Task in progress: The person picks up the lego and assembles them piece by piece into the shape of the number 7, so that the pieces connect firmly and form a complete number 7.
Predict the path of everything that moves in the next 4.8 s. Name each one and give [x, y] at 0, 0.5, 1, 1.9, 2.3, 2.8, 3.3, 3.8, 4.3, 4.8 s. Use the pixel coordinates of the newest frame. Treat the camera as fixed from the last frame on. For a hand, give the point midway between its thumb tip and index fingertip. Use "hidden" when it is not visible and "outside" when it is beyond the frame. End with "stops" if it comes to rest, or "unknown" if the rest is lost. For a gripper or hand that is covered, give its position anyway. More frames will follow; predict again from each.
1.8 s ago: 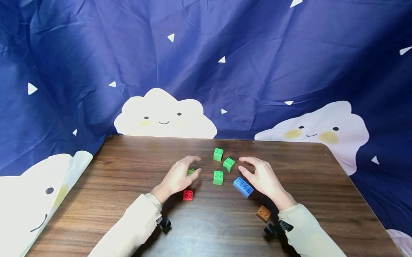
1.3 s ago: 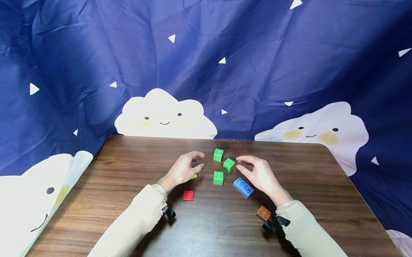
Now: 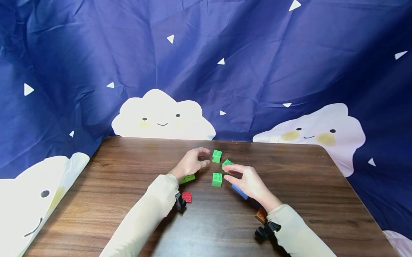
green square lego brick: [217, 156] [217, 156] [217, 156] [216, 157] [216, 159] [212, 162] [214, 168] [216, 171] stops
left hand: [214, 156] [217, 154] [220, 153] [219, 155] [218, 157] [215, 160] [217, 166] [219, 170] stops
right hand: [229, 172] [225, 175] [222, 176] stops

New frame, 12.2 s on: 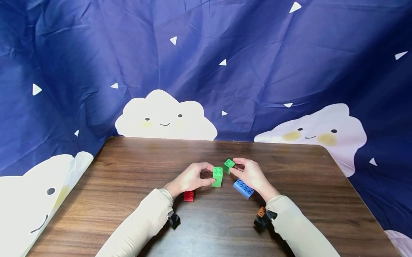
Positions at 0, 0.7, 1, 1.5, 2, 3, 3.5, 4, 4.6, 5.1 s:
green square lego brick: [229, 166] [229, 166] [230, 165] [231, 165] [233, 165] [230, 163] [228, 164] [225, 165] [223, 166] [219, 167]
right hand: [237, 164] [236, 165] [237, 164] [239, 163] [241, 163] [239, 161] [237, 162] [234, 163] [231, 164] [228, 164]

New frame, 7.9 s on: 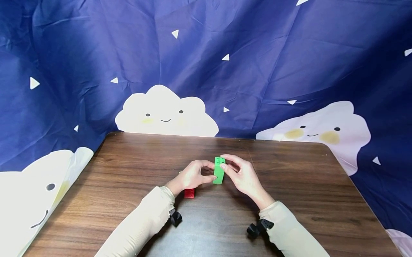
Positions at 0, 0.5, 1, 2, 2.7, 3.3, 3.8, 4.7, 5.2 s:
left hand: [222, 174] [222, 175] [222, 174] [222, 175] [222, 175] [221, 174] [214, 171] [200, 169] [191, 170]

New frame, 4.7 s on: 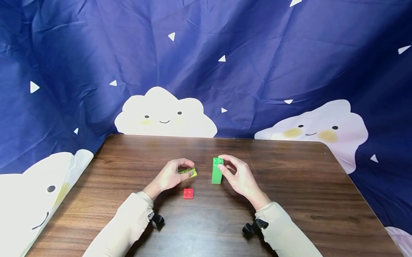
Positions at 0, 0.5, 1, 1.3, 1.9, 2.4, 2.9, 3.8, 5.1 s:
lime flat lego plate: [189, 173] [189, 173] [189, 173] [188, 174] [187, 174] [186, 171] [186, 170] [188, 166] [198, 159]
left hand: [199, 170] [190, 170] [185, 171] [186, 173] [187, 175] [184, 172] [184, 170] [186, 166] [196, 160]

